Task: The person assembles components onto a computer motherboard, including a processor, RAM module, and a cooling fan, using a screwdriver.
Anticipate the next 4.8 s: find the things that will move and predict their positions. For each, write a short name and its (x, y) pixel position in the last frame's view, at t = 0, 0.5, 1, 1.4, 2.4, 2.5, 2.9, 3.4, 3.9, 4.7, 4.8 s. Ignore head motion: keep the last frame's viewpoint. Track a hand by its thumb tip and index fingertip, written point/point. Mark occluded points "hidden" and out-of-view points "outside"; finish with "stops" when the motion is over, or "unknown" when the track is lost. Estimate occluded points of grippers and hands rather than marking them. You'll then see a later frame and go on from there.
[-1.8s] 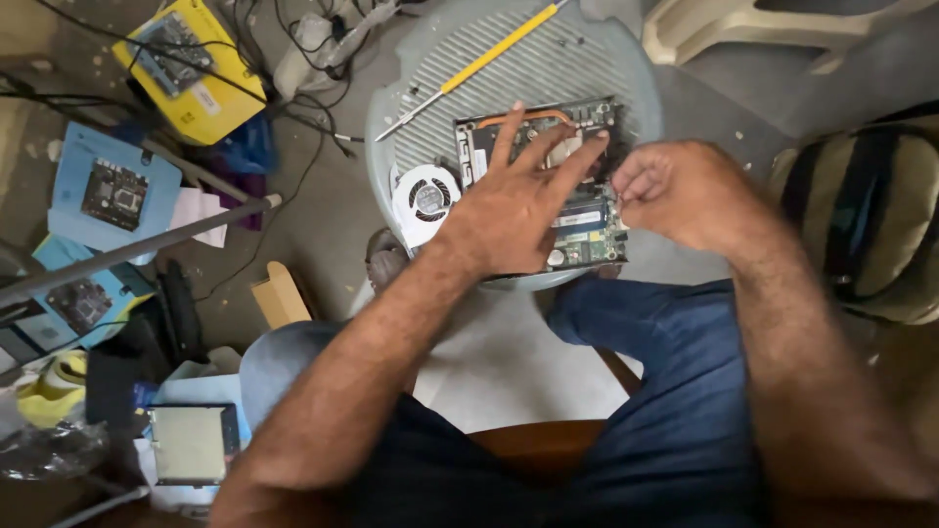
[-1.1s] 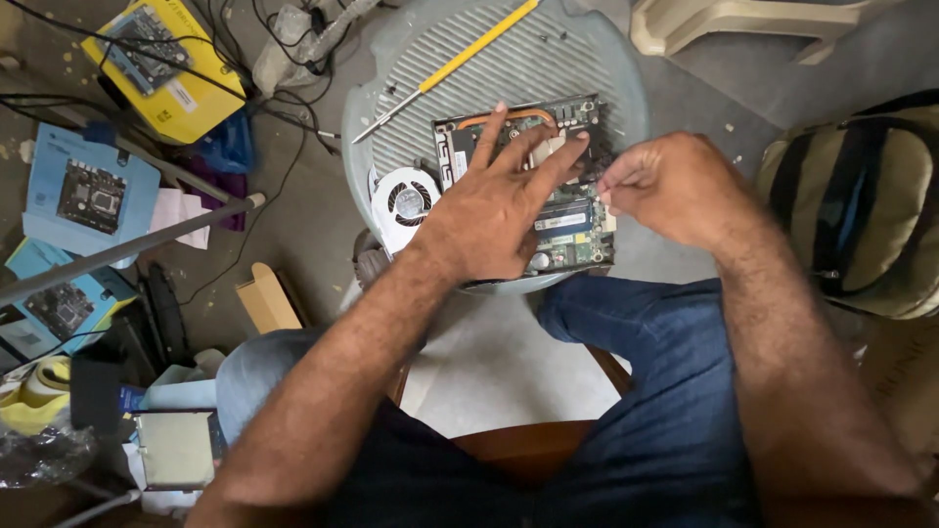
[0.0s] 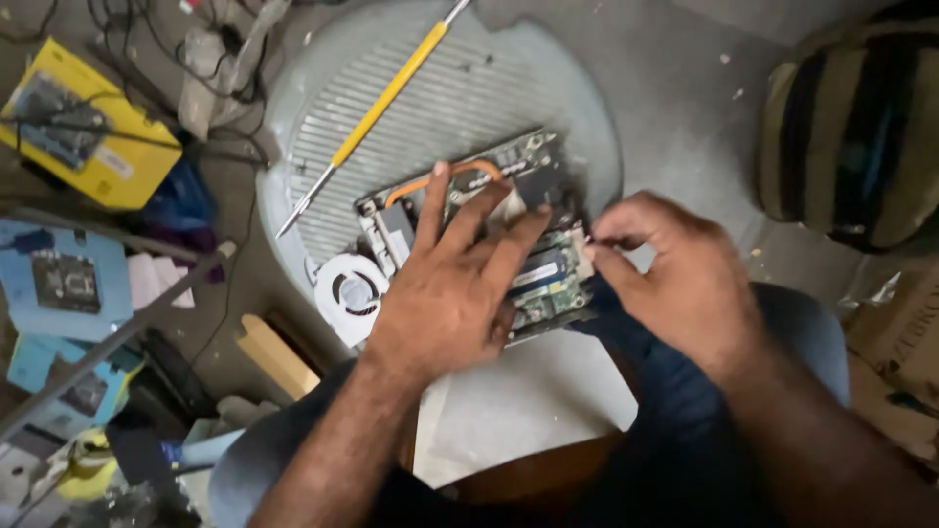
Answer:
small black cable with connector: (584, 239) (571, 253) (577, 257) (566, 252) (555, 259) (559, 258) (570, 260) hidden hidden (560, 243) (561, 243)
left hand: (503, 306)/(540, 208) (499, 296)/(539, 204) (499, 300)/(534, 202) (492, 293)/(530, 208) (510, 268)/(523, 219) (513, 267)/(522, 219) (504, 265)/(516, 224) (502, 260)/(512, 239) (522, 264)/(524, 238) (510, 251)/(509, 236) (508, 251)/(508, 237)
right hand: (594, 247)/(606, 226) (587, 278)/(569, 260) (586, 272)/(575, 261) (579, 258)/(573, 249) (567, 261)/(559, 249) (571, 261)/(565, 250) (574, 258)/(577, 253) (589, 256)/(596, 246) (569, 261)/(578, 252) (574, 245)/(578, 243) (571, 243)/(576, 242)

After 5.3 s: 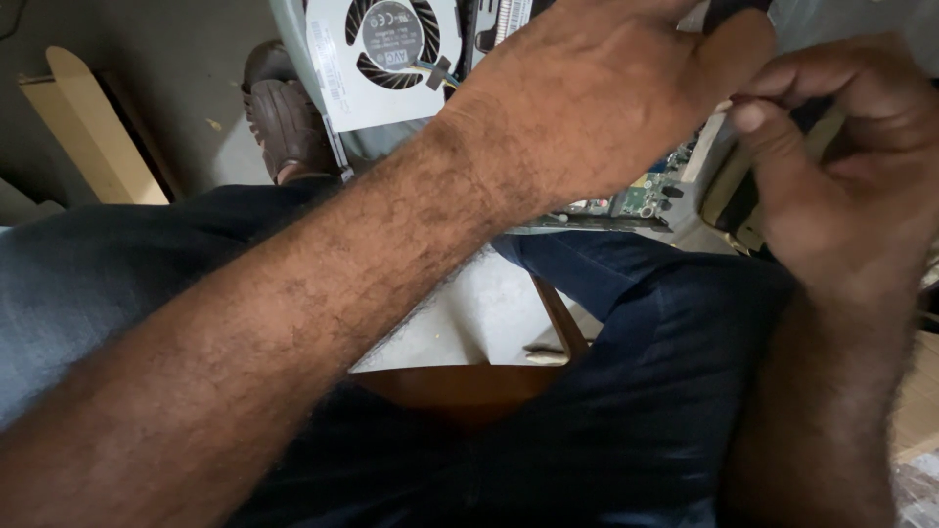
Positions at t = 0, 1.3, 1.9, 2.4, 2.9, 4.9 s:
left hand: (695, 66)/(721, 33) (703, 52)/outside (729, 63)/(728, 16) (741, 75)/(744, 42) (730, 68)/(752, 23) (764, 68)/(744, 45)
right hand: (748, 125)/(766, 115) (691, 133)/(720, 106) (679, 143)/(717, 119) (706, 138)/(732, 116) (745, 143)/(758, 128) (771, 119)/(767, 113)

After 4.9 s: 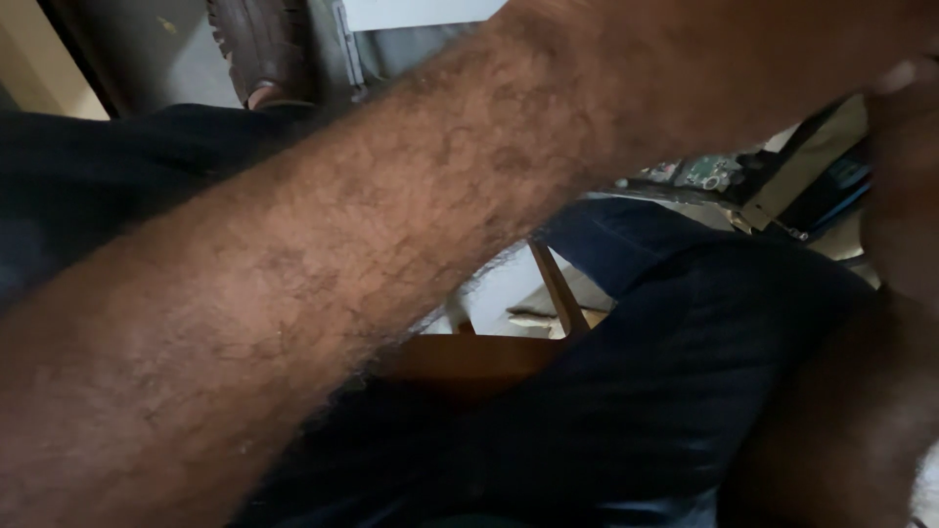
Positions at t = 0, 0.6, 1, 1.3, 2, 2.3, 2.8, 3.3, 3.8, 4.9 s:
left hand: (874, 20)/outside (886, 67)/(900, 29) (893, 77)/(923, 45) (890, 88)/(914, 50) unknown
right hand: (887, 80)/(870, 75) (907, 93)/(872, 91) (898, 96)/(872, 92) (889, 102)/(870, 97) (824, 87)/(837, 93) (794, 94)/(806, 97) (791, 92)/(801, 93) (786, 80)/(797, 86) (788, 77)/(798, 69) (805, 54)/(800, 64)

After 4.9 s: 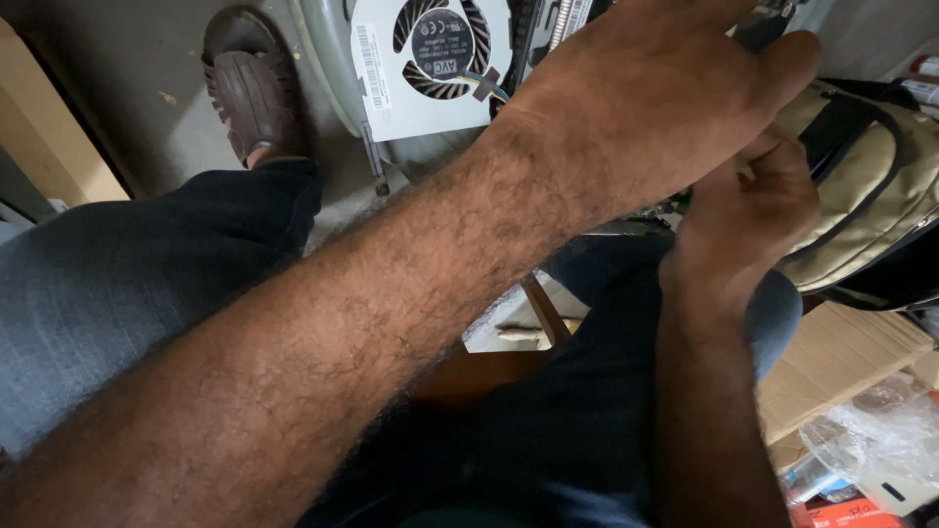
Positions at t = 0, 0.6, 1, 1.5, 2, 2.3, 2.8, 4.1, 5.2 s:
small black cable with connector: hidden hidden hidden hidden hidden hidden hidden (694, 106) (740, 95)
left hand: (737, 98)/(771, 61) (749, 88)/(780, 55) (742, 92)/(778, 54) (736, 90)/(781, 49) (742, 88)/(788, 41) (742, 90)/(773, 49) (746, 112)/(785, 70) (674, 143)/(683, 128) (670, 124)/(698, 104)
right hand: (716, 118)/(714, 125) (721, 122)/(713, 128) (721, 124)/(711, 134) (718, 124)/(711, 128) (725, 121)/(713, 131) (724, 118)/(709, 137) (717, 119)/(724, 115) (688, 112)/(717, 123) (738, 127)/(754, 91)

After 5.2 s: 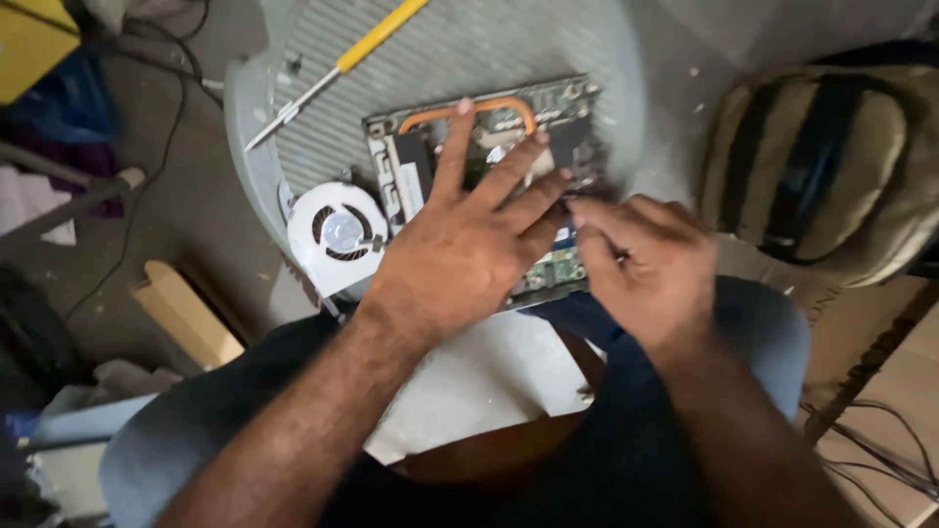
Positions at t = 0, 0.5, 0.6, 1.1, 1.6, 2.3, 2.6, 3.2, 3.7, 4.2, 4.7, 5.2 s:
small black cable with connector: (574, 202) hidden hidden hidden hidden hidden hidden hidden hidden hidden hidden (539, 260)
left hand: (523, 241)/(545, 218) (493, 257)/(531, 224) (497, 263)/(534, 230) (486, 257)/(533, 223) (499, 179)/(514, 148) (519, 155)/(525, 125) (521, 186)/(546, 139) (490, 193)/(526, 148) (472, 271)/(513, 216) (473, 291)/(511, 239) (440, 277)/(454, 246) (384, 245)/(398, 206)
right hand: (586, 223)/(579, 198) (560, 220)/(552, 205) (564, 214)/(561, 199) (577, 193)/(570, 177) (694, 186)/(698, 169) (658, 136)/(656, 128) (672, 119)/(667, 109) (751, 17)/(758, 34) (662, 38)/(674, 31) (622, 132)/(658, 78) (531, 295)/(513, 177) (556, 267)/(585, 132)

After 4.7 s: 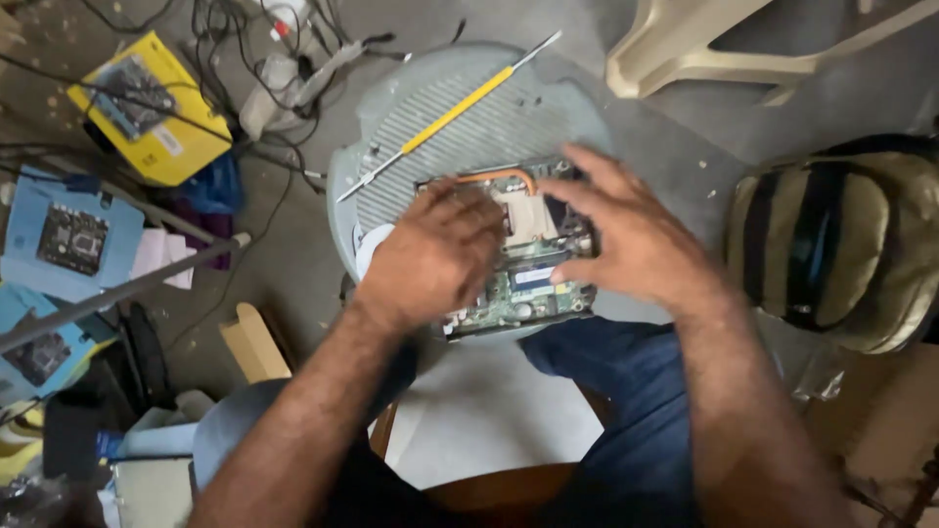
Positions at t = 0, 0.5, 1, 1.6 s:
left hand: (484, 260)/(495, 236) (444, 233)/(455, 203) (447, 238)/(459, 208) (533, 314)/(549, 253)
right hand: (558, 281)/(539, 182) (580, 264)/(595, 153) (574, 268)/(593, 155) (572, 233)/(596, 136)

